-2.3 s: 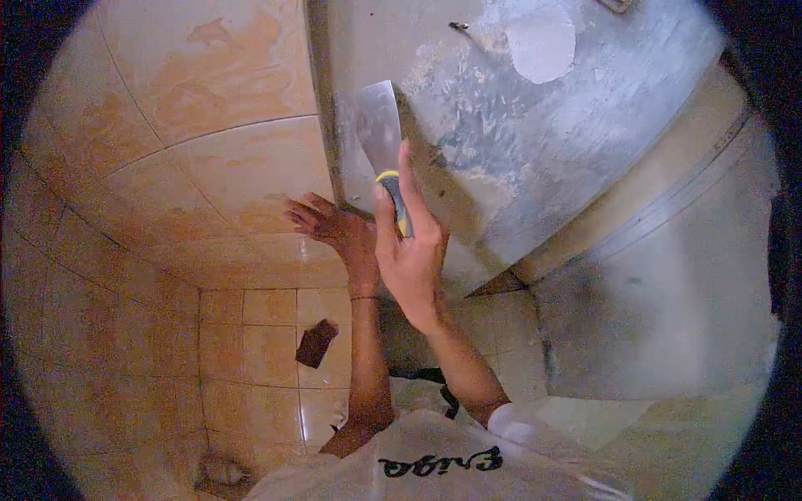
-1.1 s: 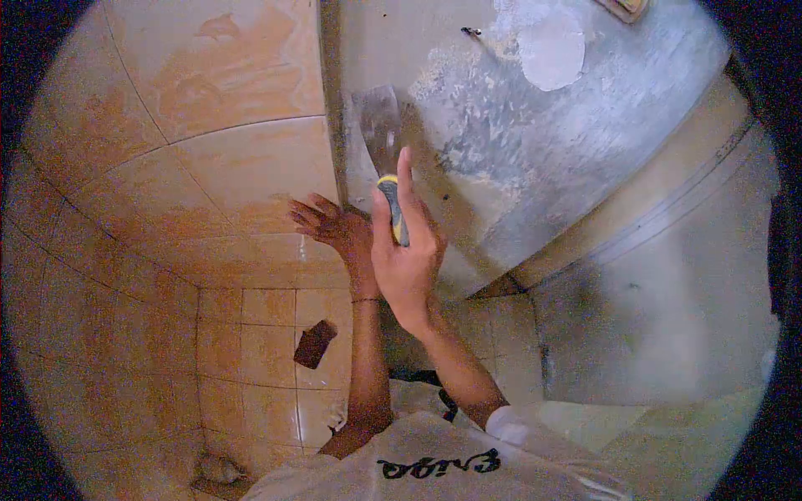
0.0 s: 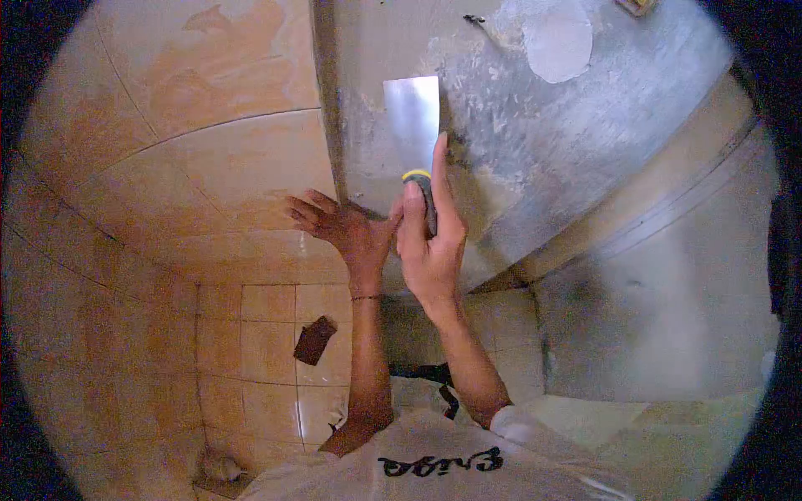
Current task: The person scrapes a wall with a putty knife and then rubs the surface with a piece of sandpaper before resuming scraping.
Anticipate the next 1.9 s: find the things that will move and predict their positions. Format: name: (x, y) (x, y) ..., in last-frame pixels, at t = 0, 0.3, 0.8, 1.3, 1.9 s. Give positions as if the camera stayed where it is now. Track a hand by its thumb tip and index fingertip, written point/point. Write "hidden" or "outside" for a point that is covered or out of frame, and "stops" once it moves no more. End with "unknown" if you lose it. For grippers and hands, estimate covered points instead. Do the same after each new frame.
putty knife with grey and yellow handle: (416, 157) (406, 154) (397, 146) stops
right hand: (411, 186)/(441, 140) (407, 186)/(428, 132) (398, 180)/(414, 129) (396, 180)/(414, 125) (395, 174)/(417, 119)

